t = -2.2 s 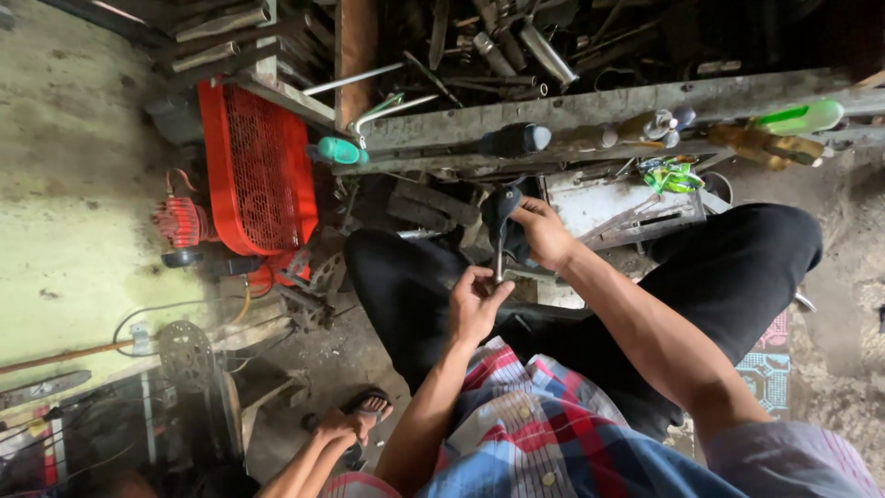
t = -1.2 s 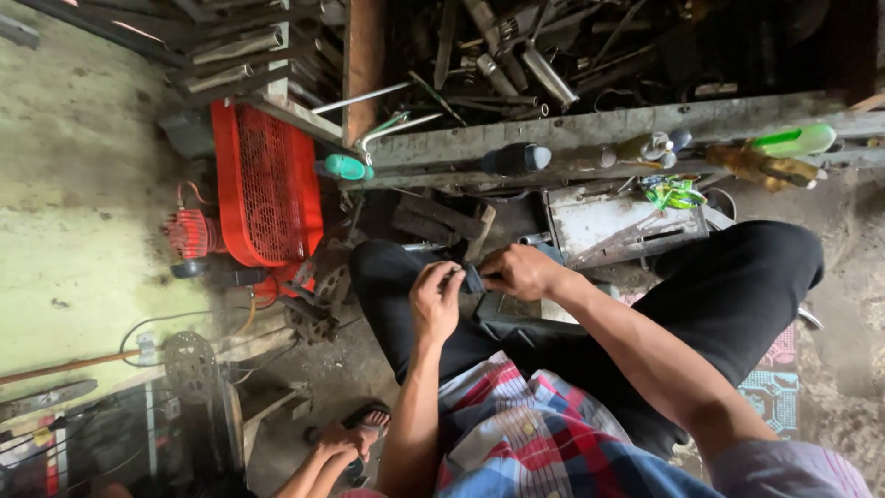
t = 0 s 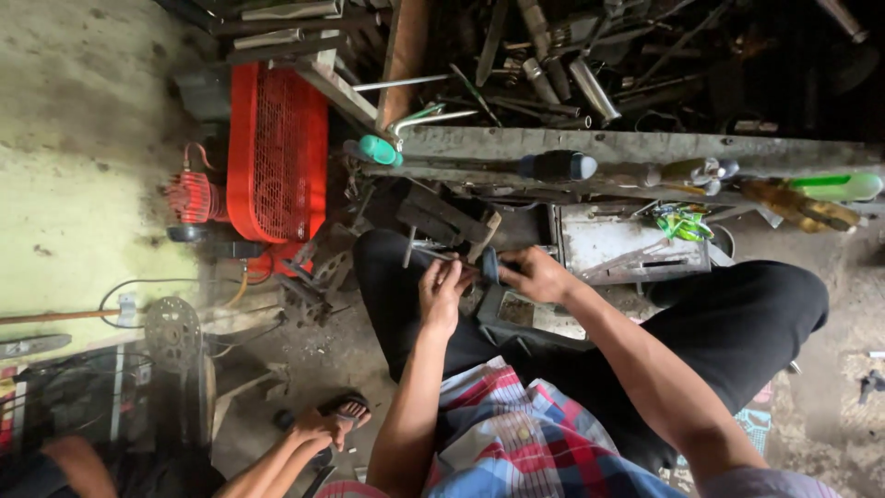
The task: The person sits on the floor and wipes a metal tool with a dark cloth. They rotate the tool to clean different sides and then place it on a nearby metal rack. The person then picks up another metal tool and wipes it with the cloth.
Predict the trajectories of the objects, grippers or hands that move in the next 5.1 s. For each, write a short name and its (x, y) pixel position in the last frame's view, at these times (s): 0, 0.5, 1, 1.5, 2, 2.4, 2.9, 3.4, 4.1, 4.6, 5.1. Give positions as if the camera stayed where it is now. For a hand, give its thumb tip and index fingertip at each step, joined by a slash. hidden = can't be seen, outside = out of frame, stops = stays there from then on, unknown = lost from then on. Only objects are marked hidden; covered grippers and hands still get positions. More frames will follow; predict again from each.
dark cloth: (489, 267) (491, 269) (499, 274) (490, 277) (487, 282) (485, 285) (490, 286) (496, 284) (453, 255) (467, 249) (488, 251)
small silver T-handle wrench: (437, 256) (437, 257) (438, 253) (441, 252) (447, 251) (443, 259) (456, 262) (461, 254) (432, 300) (442, 281) (478, 283)
left hand: (456, 262)/(458, 255) (446, 261)/(448, 256) (454, 262)/(456, 255) (464, 264)/(462, 256) (458, 259)/(463, 248) (458, 269)/(449, 255) (472, 279)/(470, 256) (457, 249)/(454, 243) (436, 231)/(450, 222) (452, 262)/(461, 279) (483, 275)/(481, 291)
right hand: (499, 273)/(493, 264) (497, 275)/(488, 266) (498, 271)/(491, 277) (493, 283)/(487, 280) (497, 288)/(489, 285) (491, 291)/(488, 285) (493, 291)/(488, 295) (503, 279)/(502, 270) (460, 254)/(443, 232) (472, 261)/(461, 246) (490, 251)/(489, 244)

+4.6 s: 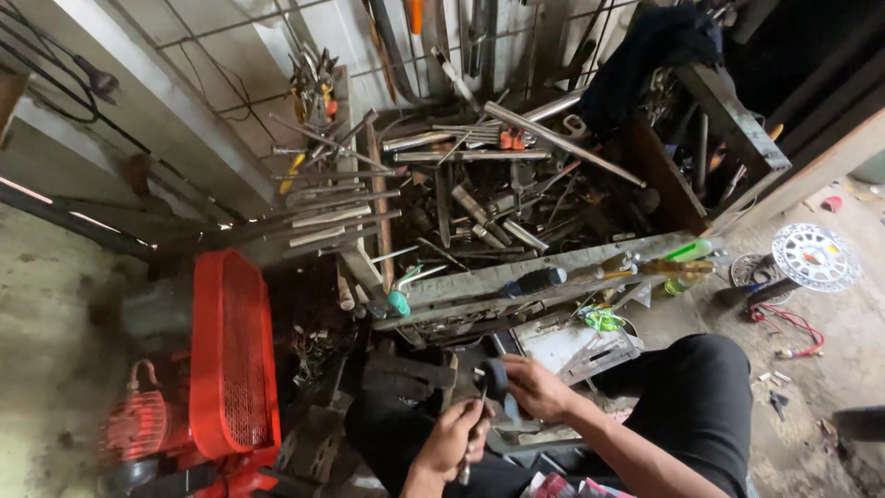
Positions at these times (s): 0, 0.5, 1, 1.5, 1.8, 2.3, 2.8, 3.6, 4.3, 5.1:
dark cloth: (498, 383) (515, 379) (517, 392) (518, 354) (525, 349) (477, 349) (491, 387) (540, 386) (561, 390) (559, 388)
small silver T-handle wrench: (474, 426) (513, 414) (492, 379) (447, 387) (416, 351) (440, 353) (483, 360) (376, 269) (329, 160) (350, 182)
left hand: (479, 404)/(490, 418) (511, 406)/(512, 424) (501, 405)/(500, 400) (466, 386)/(467, 399) (415, 368)/(426, 379) (455, 363)/(457, 368) (486, 350)/(482, 336) (328, 238)/(327, 226) (326, 125)/(309, 111) (361, 148)/(358, 139)
right hand: (505, 392)/(492, 382) (518, 378)/(512, 374) (516, 360)/(506, 371) (521, 340)/(511, 340) (531, 331)/(517, 336) (488, 333)/(477, 333) (490, 376)/(483, 368) (552, 380)/(542, 364) (568, 388)/(568, 383) (566, 389)/(566, 385)

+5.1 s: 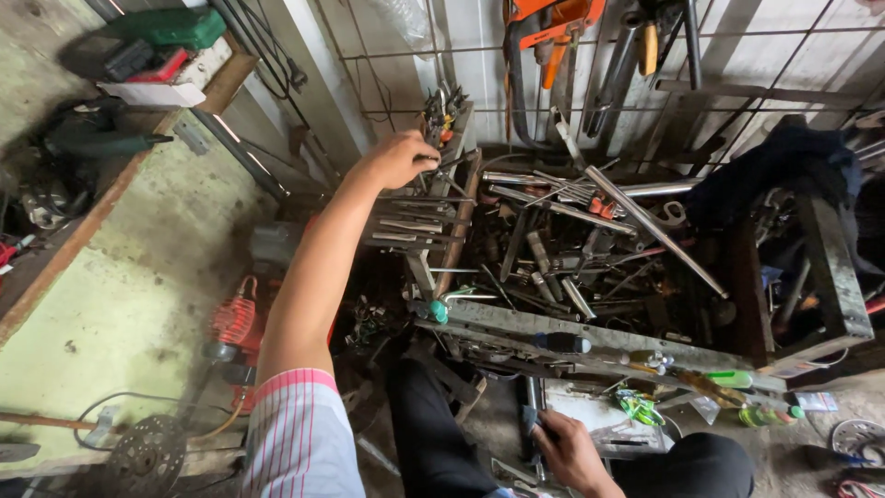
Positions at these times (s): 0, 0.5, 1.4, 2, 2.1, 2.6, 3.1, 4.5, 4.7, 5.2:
dark cloth: (530, 426) (526, 426) (529, 420) (535, 424) (536, 425) (532, 422) (516, 416) (485, 400) (471, 412) (495, 406)
long dark steel T-handle wrench: (445, 177) (448, 180) (436, 168) (438, 163) (435, 147) (429, 102) (405, 221) (497, 382) (487, 382) (504, 380)
left hand: (435, 163)/(437, 155) (438, 183)/(439, 180) (410, 163)/(422, 155) (423, 148)/(422, 153) (426, 142)/(422, 147) (404, 118)/(400, 109) (394, 241)/(397, 229) (456, 379)/(462, 365) (462, 383)/(468, 370) (468, 392)/(470, 379)
right hand: (535, 430)/(538, 426) (531, 433)/(535, 433) (539, 422)/(540, 421) (543, 422)/(545, 423) (543, 422)/(544, 422) (540, 421)/(543, 424) (525, 420)/(519, 412) (511, 404)/(502, 396) (493, 403)/(496, 390) (503, 408)/(501, 413)

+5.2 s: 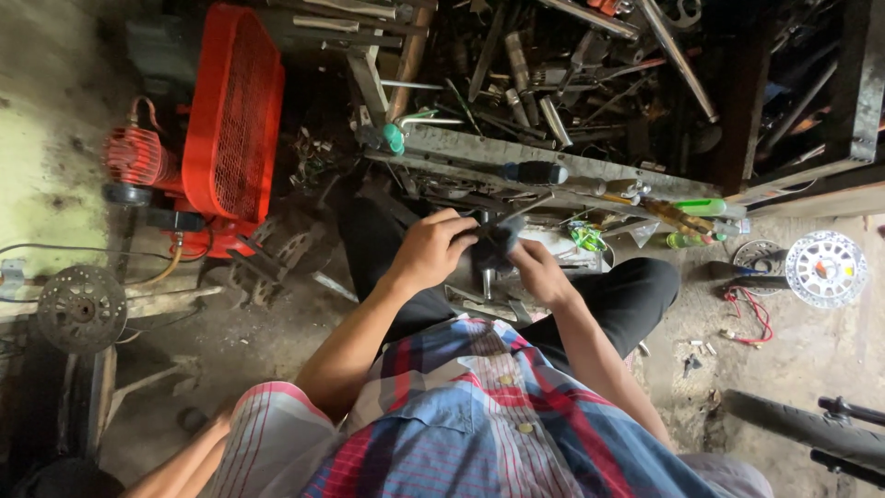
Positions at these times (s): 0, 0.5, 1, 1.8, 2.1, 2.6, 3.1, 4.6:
dark cloth: (494, 246) (484, 263) (496, 261) (498, 239) (502, 244) (520, 257) (514, 253) (517, 250)
long dark steel T-handle wrench: (505, 219) (509, 231) (508, 230) (503, 208) (497, 221) (502, 214) (503, 197) (491, 260)
left hand: (473, 238)/(475, 223) (482, 239)/(488, 223) (481, 247)/(485, 228) (508, 257)/(504, 235) (497, 252)/(495, 241) (504, 234)/(504, 225) (499, 225)/(501, 206) (513, 274)/(510, 267)
right hand: (504, 249)/(500, 253) (505, 253)/(497, 254) (508, 254)/(504, 256) (508, 237)/(501, 230) (512, 250)/(507, 229) (536, 227)/(519, 230) (529, 275)/(509, 256) (517, 259)/(503, 256)

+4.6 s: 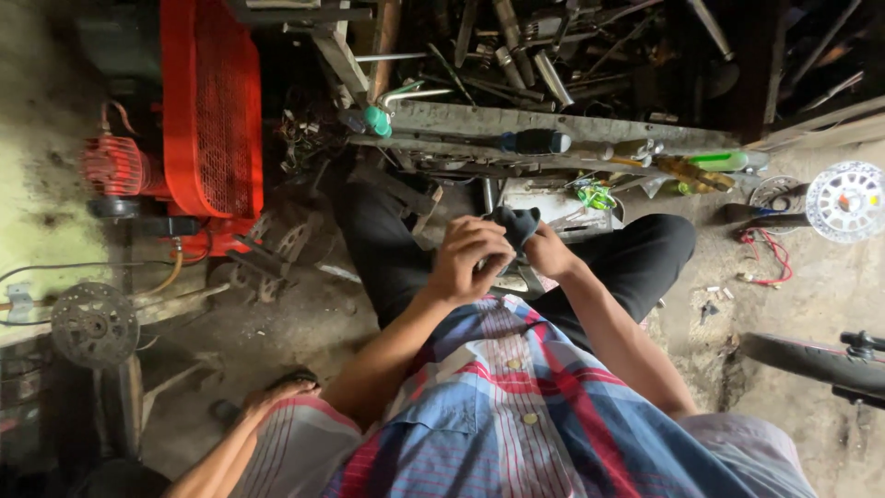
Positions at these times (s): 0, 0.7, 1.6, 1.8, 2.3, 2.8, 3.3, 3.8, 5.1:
dark cloth: (516, 225) (502, 244) (492, 257) (498, 258) (535, 239) (501, 239) (499, 234) (489, 250) (505, 234)
long dark steel T-handle wrench: (489, 242) (486, 234) (479, 228) (469, 214) (449, 217) (470, 215) (485, 198) (477, 205) (485, 210)
left hand: (513, 259)/(509, 252) (513, 263)/(501, 218) (476, 229)/(475, 219) (460, 221)/(457, 213) (442, 218)/(444, 208) (469, 219)/(476, 214) (478, 236)/(471, 236) (472, 233)/(463, 234) (497, 261)/(490, 221)
right hand: (516, 234)/(502, 233) (508, 248)/(494, 246) (498, 254)/(486, 254) (504, 255)/(492, 249) (531, 234)/(517, 211) (499, 244)/(486, 236) (506, 235)/(492, 226) (502, 250)/(495, 250) (506, 255)/(503, 234)

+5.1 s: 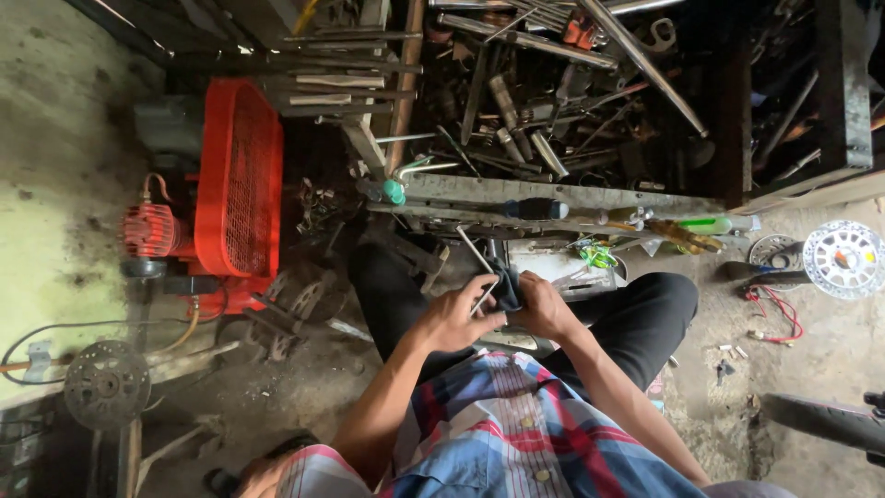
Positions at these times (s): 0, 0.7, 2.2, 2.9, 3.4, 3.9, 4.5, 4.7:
dark cloth: (506, 289) (488, 309) (498, 309) (526, 335) (524, 343) (510, 341) (503, 332) (491, 328)
long dark steel T-handle wrench: (485, 267) (489, 269) (459, 260) (476, 268) (466, 300) (485, 283) (474, 284) (453, 281)
left hand: (498, 315)/(491, 277) (505, 268)/(489, 265) (473, 284)/(465, 283) (491, 295)/(476, 277) (461, 309)/(456, 297) (491, 316)/(480, 303) (464, 309)/(467, 296) (445, 299)/(449, 288)
right hand: (507, 309)/(504, 290) (501, 326)/(491, 313) (513, 318)/(511, 318) (538, 343)/(529, 337) (535, 350)/(526, 346) (518, 344)/(504, 342) (504, 330)/(491, 322) (495, 334)/(484, 333)

